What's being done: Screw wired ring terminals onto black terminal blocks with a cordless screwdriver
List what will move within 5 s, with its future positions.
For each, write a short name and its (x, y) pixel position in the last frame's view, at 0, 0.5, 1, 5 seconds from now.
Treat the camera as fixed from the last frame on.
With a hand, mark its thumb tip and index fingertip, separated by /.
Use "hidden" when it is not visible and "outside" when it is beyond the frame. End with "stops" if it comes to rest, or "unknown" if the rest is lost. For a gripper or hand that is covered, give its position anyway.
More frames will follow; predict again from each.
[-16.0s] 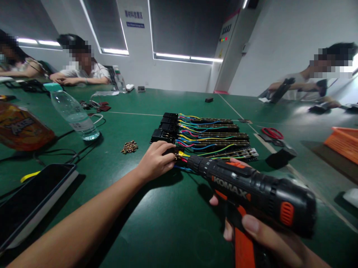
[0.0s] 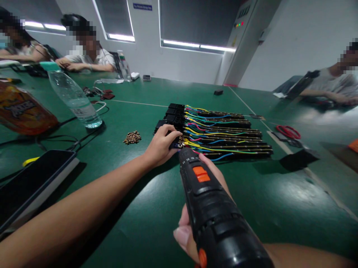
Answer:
black terminal block with wires: (177, 142) (177, 142) (177, 144) (167, 165)
blue wire with ring terminal: (219, 158) (219, 158) (195, 160) (201, 192)
left hand: (178, 146)/(183, 135) (177, 146)/(182, 135) (182, 150)/(182, 136) (167, 175)/(176, 159)

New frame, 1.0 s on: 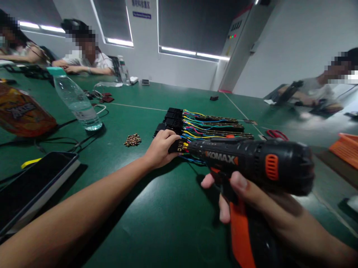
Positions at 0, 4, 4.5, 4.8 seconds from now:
black and orange cordless screwdriver: (241, 167) hidden (234, 144) (232, 143)
black terminal block with wires: (177, 147) (167, 166) stops
blue wire with ring terminal: (194, 161) (201, 191) (198, 189) (198, 188)
left hand: (181, 152)/(181, 139) (168, 176)/(176, 160) (165, 170)/(175, 157) (165, 171)/(175, 158)

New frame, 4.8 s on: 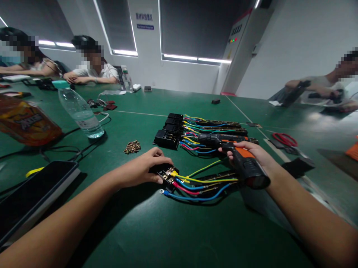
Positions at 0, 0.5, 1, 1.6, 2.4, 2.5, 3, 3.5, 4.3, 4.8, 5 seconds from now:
blue wire with ring terminal: (196, 199) (195, 199) (195, 198) (165, 192) stops
left hand: (163, 180)/(173, 165) (164, 182)/(173, 166) (166, 183)/(173, 165) (165, 185)/(172, 167) (165, 183)/(174, 163) (164, 180)/(173, 161) (148, 148)/(155, 145) (149, 154)/(140, 144) (149, 157)/(136, 153) (134, 155)/(137, 156) (133, 153)/(136, 155)
right hand: (233, 146)/(222, 145) (235, 152)/(238, 138) (231, 159)/(229, 147) (173, 195)/(177, 189) (175, 196)/(175, 195) (174, 196)/(176, 196) (174, 196)/(176, 198) (173, 198)/(177, 199) stops

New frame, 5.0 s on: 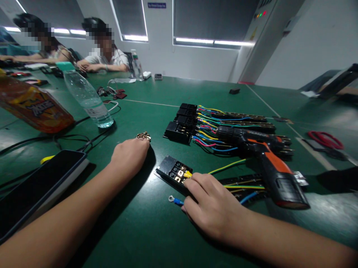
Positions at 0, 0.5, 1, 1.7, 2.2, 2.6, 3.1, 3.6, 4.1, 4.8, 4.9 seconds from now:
blue wire with ring terminal: (178, 202) (178, 202) (178, 202) (178, 202) (182, 193) (189, 181) (190, 176) stops
small brass screw: hidden hidden hidden hidden hidden hidden hidden (172, 157) (177, 161) (179, 168) (179, 168)
left hand: (142, 147)/(145, 148) (143, 142)/(144, 144) (143, 142)/(143, 143) (152, 143)/(147, 144) (157, 146)/(156, 146) (163, 151)/(165, 147) (169, 158)/(171, 154) (170, 158)/(175, 156) (172, 163)/(174, 159) (174, 168)/(180, 168) (174, 168)/(180, 167)
right hand: (185, 204)/(190, 204) (185, 204)/(189, 204) (184, 203)/(189, 203) (184, 204)/(188, 202) (188, 200)/(190, 197) (192, 190)/(192, 189) (195, 186)/(194, 187) (197, 186)/(196, 190) (198, 185)/(200, 194) stops

